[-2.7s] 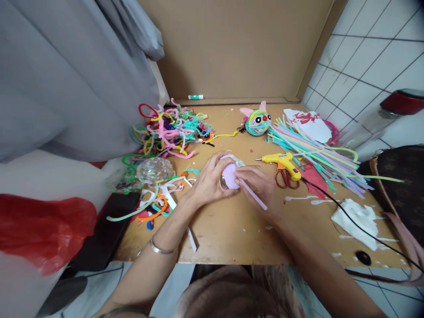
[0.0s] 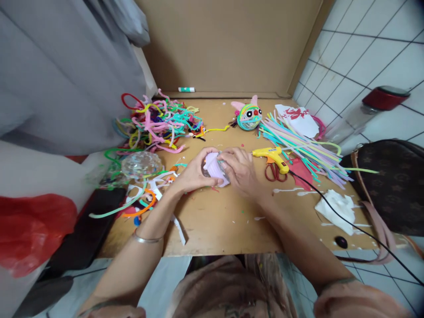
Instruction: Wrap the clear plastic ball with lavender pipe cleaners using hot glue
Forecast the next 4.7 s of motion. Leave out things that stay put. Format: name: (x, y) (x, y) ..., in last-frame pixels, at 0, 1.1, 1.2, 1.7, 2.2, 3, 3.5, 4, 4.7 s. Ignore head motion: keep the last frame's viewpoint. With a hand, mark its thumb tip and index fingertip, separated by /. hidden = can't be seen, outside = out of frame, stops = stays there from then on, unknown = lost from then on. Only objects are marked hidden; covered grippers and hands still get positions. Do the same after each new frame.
yellow hot glue gun: (273, 156) (270, 152) (269, 153) (270, 141) (255, 147) stops
right hand: (223, 164)/(215, 160) (266, 157)/(281, 156) (264, 158)/(279, 156) (262, 151)/(274, 148) (252, 157)/(260, 154) stops

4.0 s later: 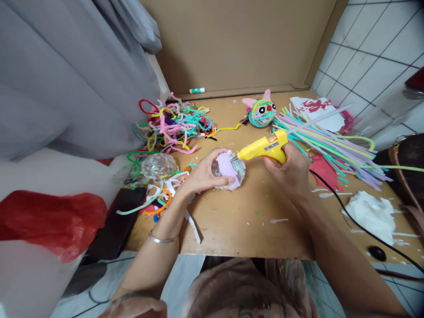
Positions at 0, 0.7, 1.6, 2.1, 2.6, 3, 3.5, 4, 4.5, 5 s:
yellow hot glue gun: (267, 147) (269, 146) (268, 146) (268, 146) (267, 147) (276, 141) (282, 152) (288, 155) stops
lavender pipe cleaner: hidden hidden hidden hidden hidden hidden hidden (235, 169) (254, 166) (251, 171)
right hand: (267, 158)/(273, 154) (268, 157)/(274, 154) (268, 157)/(274, 154) (269, 157)/(276, 156) (268, 158)/(274, 156) (270, 151)/(280, 153) (278, 157)/(290, 155) (233, 161)/(224, 154) (250, 166)/(244, 167) (249, 171)/(244, 172)

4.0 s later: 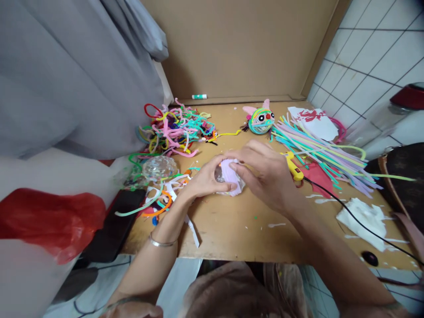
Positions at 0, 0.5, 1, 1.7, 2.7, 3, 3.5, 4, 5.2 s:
lavender pipe cleaner: (237, 173) (254, 172) (251, 176) (247, 179) (239, 180) (239, 180) (239, 180) (238, 180) (241, 188)
left hand: (233, 187)/(233, 161) (234, 186)/(232, 161) (234, 186)/(231, 161) (234, 186)/(231, 161) (234, 181)/(231, 161) (234, 177)/(231, 161) (234, 177)/(232, 162) (233, 177)/(232, 161) (233, 180)/(233, 163)
right hand: (235, 165)/(226, 159) (250, 171)/(244, 172) (249, 176)/(244, 176) (245, 181)/(240, 183) (242, 183)/(239, 183) (241, 183)/(239, 183) (242, 183)/(240, 185) (242, 184)/(240, 186) (243, 182)/(245, 184)

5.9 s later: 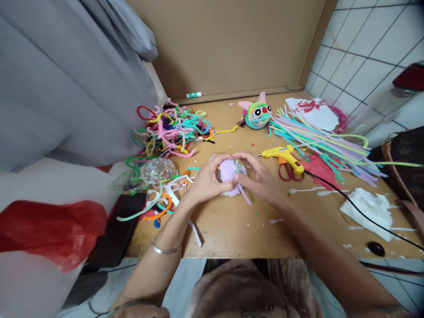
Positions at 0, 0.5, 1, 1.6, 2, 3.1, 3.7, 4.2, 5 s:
left hand: (233, 181)/(234, 161) (231, 182)/(232, 159) (232, 182)/(231, 157) (234, 182)/(230, 158) (234, 181)/(230, 159) (232, 180)/(228, 159) (233, 179)/(228, 160) (237, 177)/(227, 159) (242, 198)/(241, 158)

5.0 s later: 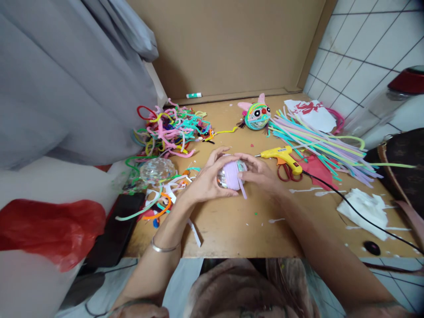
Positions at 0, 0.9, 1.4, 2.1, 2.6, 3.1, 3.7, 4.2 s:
lavender pipe cleaner: (241, 185) (242, 182) (241, 183) (242, 179) (241, 179) (241, 177) stops
left hand: (241, 198)/(240, 159) (237, 192)/(241, 168) (236, 190)/(242, 169) (237, 191)/(240, 167) (235, 191)/(238, 167) (236, 189)/(238, 165) (235, 183)/(235, 161) (239, 187)/(234, 161)
right hand: (236, 175)/(232, 157) (238, 171)/(235, 156) (238, 171)/(234, 155) (240, 163)/(235, 155) (242, 164)/(236, 160) (242, 166)/(236, 162) (236, 170)/(233, 159) (236, 171)/(233, 159)

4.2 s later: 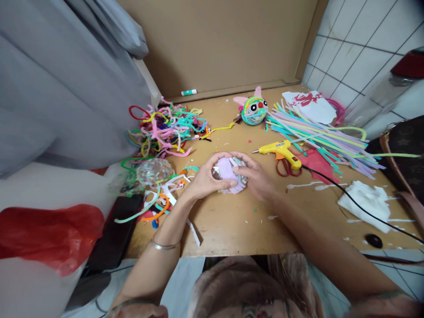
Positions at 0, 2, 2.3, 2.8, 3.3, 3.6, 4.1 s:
lavender pipe cleaner: (236, 173) (240, 170) (240, 168) (240, 169) (238, 165) stops
right hand: (232, 168)/(230, 156) (240, 158)/(244, 166) (245, 155)/(241, 160) (242, 155)/(242, 163) (239, 160)/(241, 160) stops

